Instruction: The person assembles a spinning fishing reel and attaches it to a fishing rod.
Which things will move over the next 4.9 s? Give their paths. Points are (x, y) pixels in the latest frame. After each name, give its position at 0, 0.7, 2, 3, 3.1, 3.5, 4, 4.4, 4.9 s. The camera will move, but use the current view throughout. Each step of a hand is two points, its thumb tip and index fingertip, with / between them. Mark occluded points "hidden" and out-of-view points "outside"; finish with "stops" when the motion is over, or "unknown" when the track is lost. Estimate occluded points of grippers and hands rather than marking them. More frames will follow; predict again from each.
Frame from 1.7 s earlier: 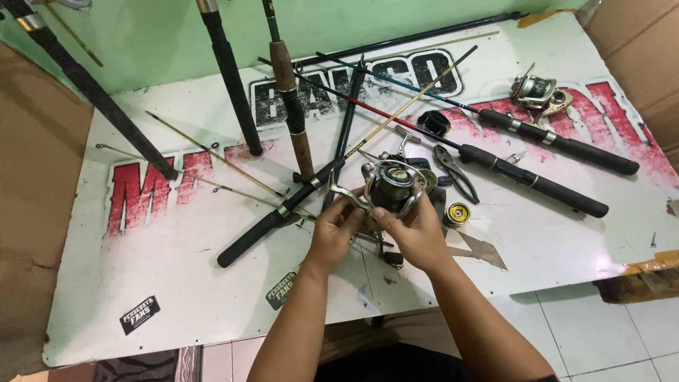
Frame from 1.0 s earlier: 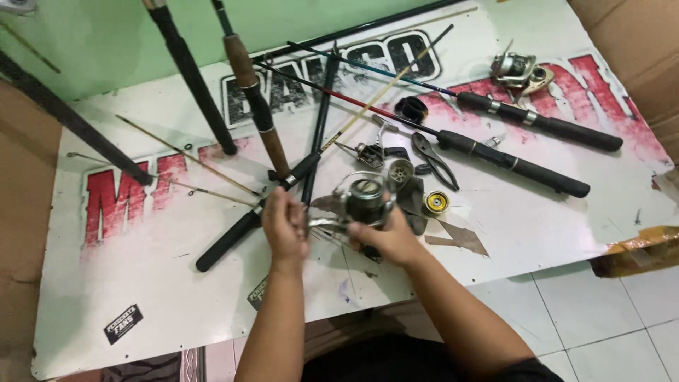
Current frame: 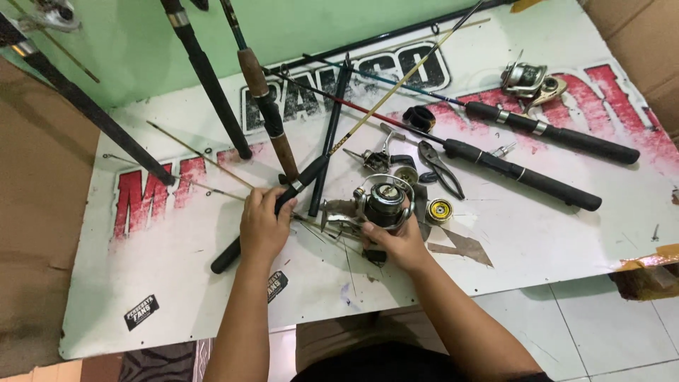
silver and black spinning reel: (384, 206) (406, 192) (384, 200) (360, 173) (351, 169) (342, 161) (355, 165) (358, 164) (363, 168)
yellow fishing rod with black grip: (313, 171) (301, 144) (296, 172) (283, 179) (279, 176) (281, 174) (291, 177) (289, 175) (293, 181)
left hand: (294, 200)/(283, 192) (298, 192)/(309, 173) (284, 206)/(303, 179) (291, 205)/(305, 206) (288, 200)/(301, 204) (287, 192)/(297, 200) (298, 200)/(308, 205) (300, 198)/(309, 203) (304, 204)/(312, 208)
right hand: (366, 227)/(374, 200) (378, 212)/(394, 180) (357, 220)/(381, 184) (341, 200)/(369, 138) (349, 203)/(386, 140) (319, 240)/(325, 222) (320, 240)/(321, 228) (321, 242)/(327, 228) (325, 237)/(326, 229)

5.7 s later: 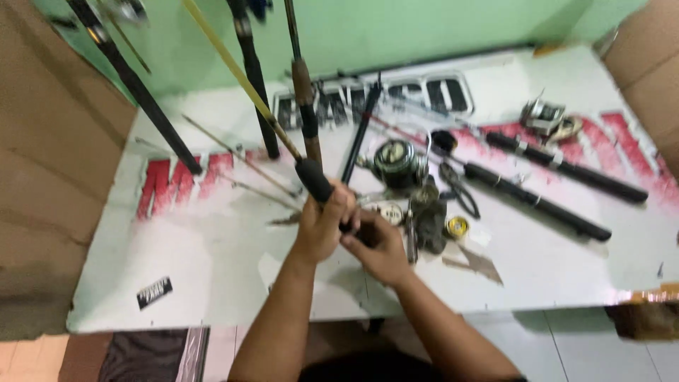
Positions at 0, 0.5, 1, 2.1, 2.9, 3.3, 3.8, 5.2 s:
silver and black spinning reel: (398, 167) (388, 167) (390, 169) (398, 173) (403, 175) (403, 176) (407, 179) (416, 184)
yellow fishing rod with black grip: (314, 179) (303, 184) (306, 188) (313, 193) (319, 192) (320, 193) (321, 195) (331, 197)
left hand: (338, 193)/(343, 202) (332, 196)/(335, 201) (335, 198)/(337, 203) (343, 204)/(345, 209) (348, 203)/(348, 210) (348, 205)/(348, 210) (349, 204)/(350, 211) (358, 211)/(359, 219)
right hand: (345, 240)/(350, 223) (342, 245)/(348, 233) (346, 243)/(353, 232) (349, 246)/(356, 242) (353, 248)/(357, 244) (354, 245)/(358, 245) (350, 246)/(362, 245) (351, 251)/(372, 243)

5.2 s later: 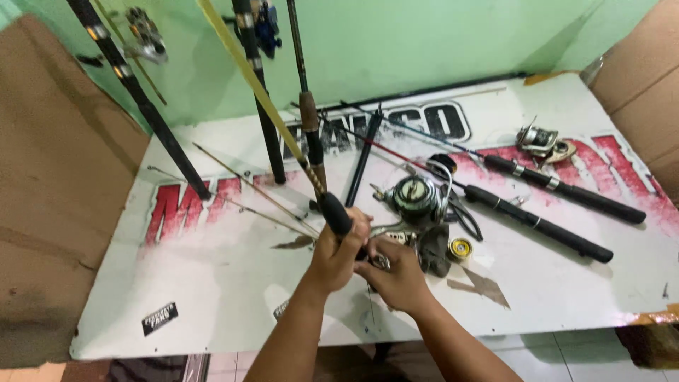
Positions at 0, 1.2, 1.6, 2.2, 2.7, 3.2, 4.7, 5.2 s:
yellow fishing rod with black grip: (335, 213) (328, 213) (331, 218) (330, 219) (332, 222) (335, 219) (322, 225) (325, 228)
right hand: (354, 267)/(375, 260) (353, 267)/(364, 252) (362, 271)/(376, 270) (360, 271)/(373, 267) (356, 273)/(368, 261) stops

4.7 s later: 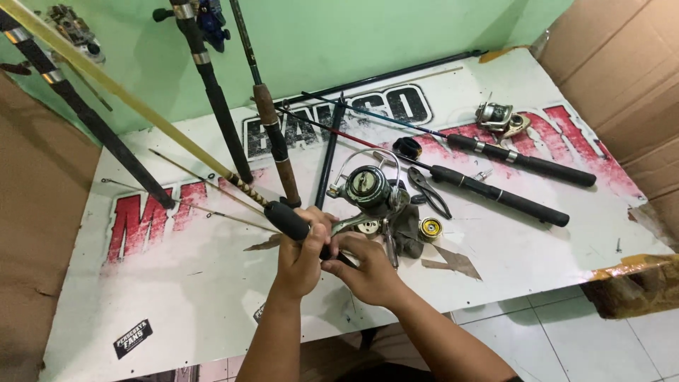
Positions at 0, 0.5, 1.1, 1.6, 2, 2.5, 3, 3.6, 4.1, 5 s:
yellow fishing rod with black grip: (287, 221) (291, 223) (292, 232) (292, 223) (287, 212) (282, 208) (283, 214) (284, 212) (286, 209) (285, 215)
left hand: (319, 226)/(320, 232) (321, 230)/(321, 234) (324, 234)/(323, 240) (326, 219)/(320, 238) (322, 212)/(321, 229) (318, 209)/(317, 226) (319, 212)/(315, 232) (317, 208)/(317, 230) (317, 206)/(320, 226) (319, 215)/(315, 232)

